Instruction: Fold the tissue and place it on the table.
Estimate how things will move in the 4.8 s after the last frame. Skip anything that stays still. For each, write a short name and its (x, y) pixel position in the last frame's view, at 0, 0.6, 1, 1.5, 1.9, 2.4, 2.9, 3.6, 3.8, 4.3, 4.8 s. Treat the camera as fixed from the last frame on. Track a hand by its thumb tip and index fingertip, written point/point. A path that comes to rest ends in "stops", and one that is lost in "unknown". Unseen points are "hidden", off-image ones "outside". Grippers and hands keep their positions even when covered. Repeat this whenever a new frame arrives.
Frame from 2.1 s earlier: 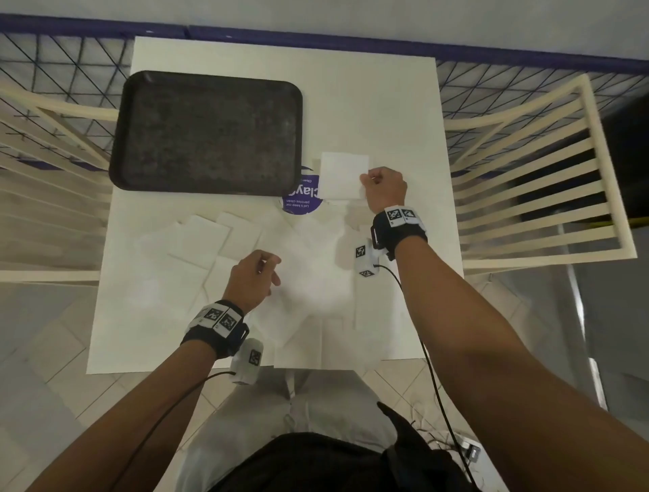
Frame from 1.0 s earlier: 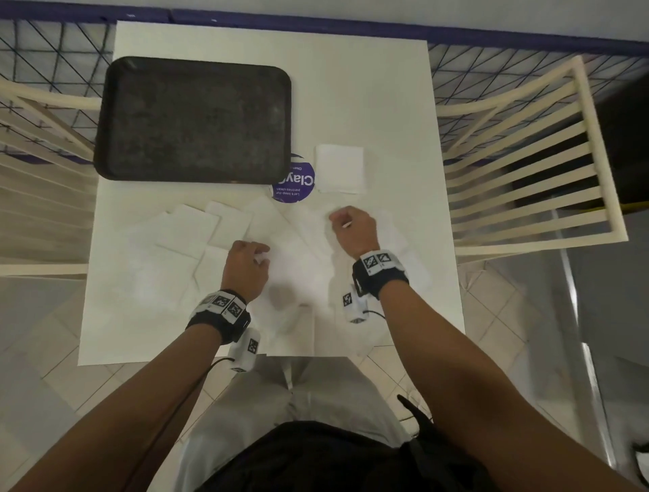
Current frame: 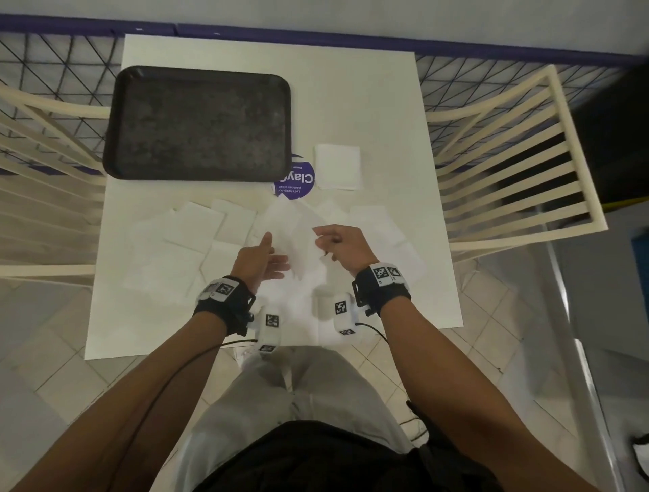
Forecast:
white paper tissue: (294, 235) (299, 250) (296, 252) (293, 244) (292, 260) (288, 260) (289, 256) (286, 241) (302, 217) (339, 157) (340, 162)
left hand: (271, 234)/(276, 252) (285, 242)/(288, 245) (279, 246)/(279, 237) (273, 244)/(273, 236) (260, 246)/(275, 241) (273, 242)/(275, 241) (263, 232)/(263, 234) (256, 222)/(256, 219) (271, 220)/(270, 221) (286, 250)/(291, 253) (291, 249)/(297, 252)
right hand: (320, 241)/(315, 232) (318, 263)/(314, 251) (311, 241)/(327, 249) (312, 240)/(309, 235) (312, 235)/(304, 237) (291, 238)/(291, 233) (306, 230)/(305, 231) (304, 241)/(308, 244) (323, 218)/(327, 219) (359, 160)/(360, 161) (354, 164)/(363, 162)

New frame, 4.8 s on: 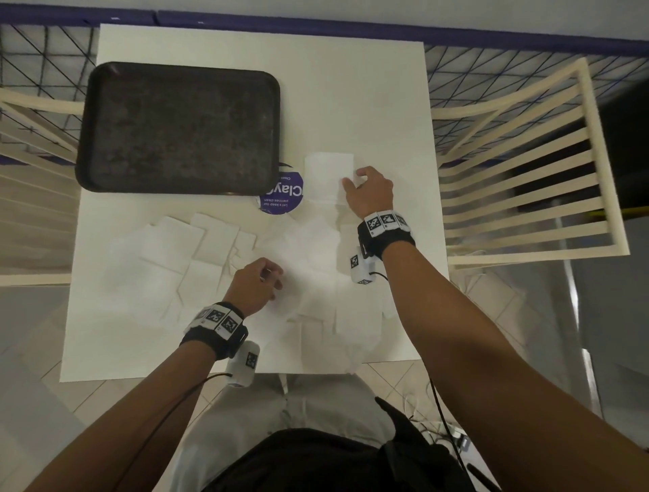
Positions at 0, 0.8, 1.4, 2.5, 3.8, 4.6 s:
white paper tissue: hidden (366, 263) (331, 269) (293, 273) (283, 283) (295, 237)
left hand: (274, 272)/(280, 274) (290, 284)/(300, 277) (310, 270)/(302, 252) (267, 268)/(275, 263) (258, 258)/(258, 259) (261, 246)/(267, 247)
right hand: (346, 178)/(357, 174) (363, 272)/(383, 264) (342, 259)/(365, 268) (323, 266)/(312, 261) (306, 254)/(305, 255) (323, 231)/(322, 229)

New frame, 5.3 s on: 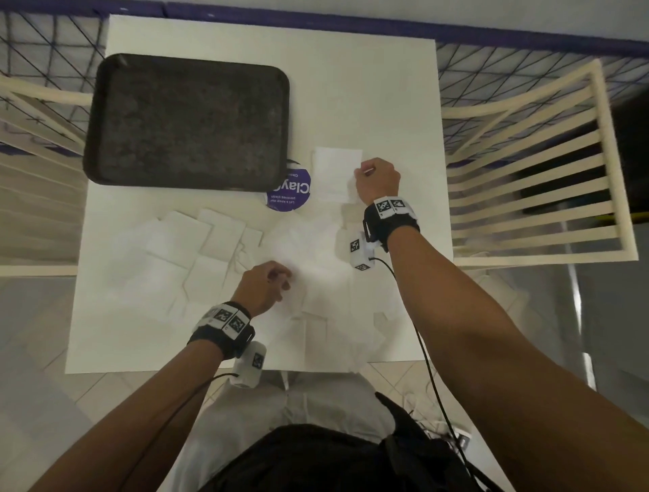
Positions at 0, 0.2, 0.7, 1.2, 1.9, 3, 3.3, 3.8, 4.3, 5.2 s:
white paper tissue: hidden hidden (372, 258) (369, 260) (325, 270) (310, 282) (299, 281) (269, 274) (263, 276) (335, 174)
left hand: (281, 276)/(289, 279) (286, 273)/(294, 276) (306, 271)/(313, 267) (300, 280)/(311, 272) (307, 261)/(298, 272) (287, 260)/(289, 257) (281, 258)/(282, 260) (247, 249)/(244, 253) (234, 245)/(240, 248) (294, 259)/(298, 261)
right hand: (360, 171)/(358, 169) (362, 175)/(366, 168) (379, 254)/(375, 247) (376, 270)/(396, 262) (335, 266)/(342, 268) (330, 262)/(327, 252) (299, 260)/(303, 249) (285, 247)/(286, 251) (283, 247)/(280, 248) (357, 178)/(359, 175)

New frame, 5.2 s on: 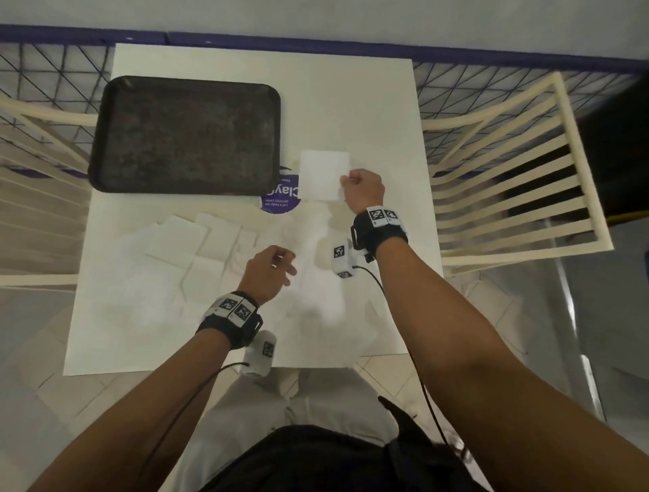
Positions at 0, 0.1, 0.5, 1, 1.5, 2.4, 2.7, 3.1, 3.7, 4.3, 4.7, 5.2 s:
white paper tissue: hidden hidden hidden (336, 270) (332, 272) (298, 245) (295, 256) (294, 262) (291, 260) (287, 246) (325, 177) (326, 175)
left hand: (288, 255)/(292, 258) (292, 258)/(295, 262) (294, 264)/(296, 266) (317, 263)/(309, 266) (316, 268)/(311, 265) (275, 239)/(271, 229) (276, 241)/(278, 234) (281, 245)/(282, 242) (266, 235)/(270, 237) (257, 224)/(259, 221) (276, 258)/(282, 260) (278, 271)/(281, 269)
right hand: (345, 178)/(347, 176) (346, 174)/(347, 171) (344, 174)/(349, 168) (358, 254)/(351, 255) (358, 268)/(352, 268) (312, 244)/(327, 216) (307, 244)/(308, 237) (293, 248)/(300, 240) (310, 238)/(311, 239) (309, 248)/(310, 247) (348, 182)/(348, 180) (343, 175)/(346, 173)

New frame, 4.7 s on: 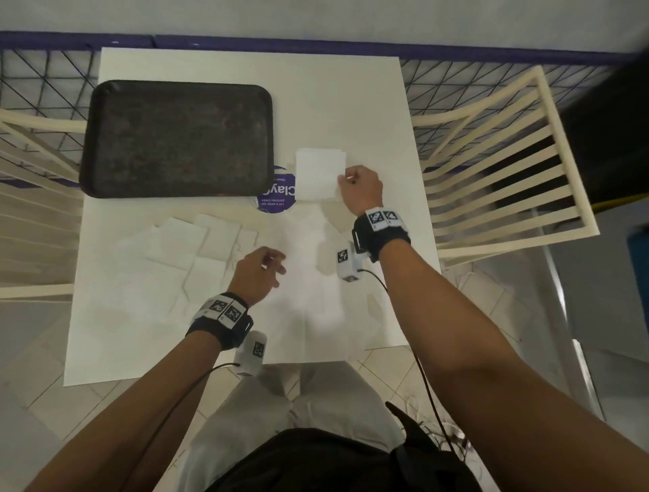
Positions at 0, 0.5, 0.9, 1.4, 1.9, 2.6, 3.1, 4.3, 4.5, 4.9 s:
white paper tissue: hidden hidden hidden (300, 264) (290, 251) (292, 259) (294, 251) (289, 275) (284, 276) (278, 274)
left hand: (276, 257)/(282, 259) (277, 270)/(280, 268) (280, 271)/(274, 266) (278, 266)/(274, 265) (273, 247)/(263, 241) (275, 258)/(268, 257) (273, 259)/(267, 255) (274, 254)/(275, 256) (268, 251)/(269, 253) (251, 249)/(252, 249)
right hand: (344, 178)/(344, 176) (338, 172)/(341, 170) (350, 205)/(343, 198) (325, 263)/(323, 258) (311, 260)/(314, 261) (312, 254)/(316, 252) (317, 255)/(317, 246) (280, 257)/(283, 256) (288, 256)/(289, 259) (315, 252)/(310, 253)

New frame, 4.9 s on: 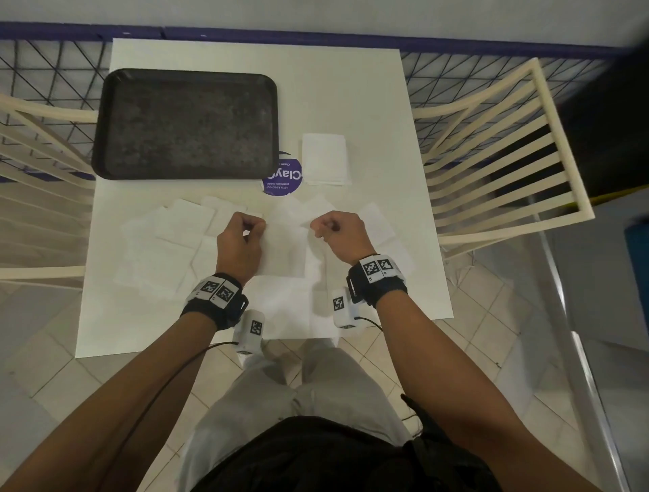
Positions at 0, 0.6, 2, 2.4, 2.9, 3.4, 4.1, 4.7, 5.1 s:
white paper tissue: (283, 251) (287, 242) (325, 158) stops
white paper tissue: hidden hidden hidden (360, 243) (334, 246) (313, 236) (305, 240) (306, 249) (303, 252)
left hand: (258, 224)/(259, 225) (257, 218)/(256, 218) (286, 254)/(279, 240) (286, 260)/(287, 251) (301, 252)/(298, 248) (300, 236)/(295, 249) (280, 233)/(281, 230) (275, 237)/(289, 231) (291, 235)/(291, 233)
right hand: (319, 228)/(314, 229) (308, 235)/(309, 234) (356, 211)/(351, 208) (352, 251)/(363, 241) (349, 234)/(358, 237) (326, 224)/(336, 228) (324, 232)/(329, 226) (330, 232)/(320, 230) (304, 233)/(306, 226)

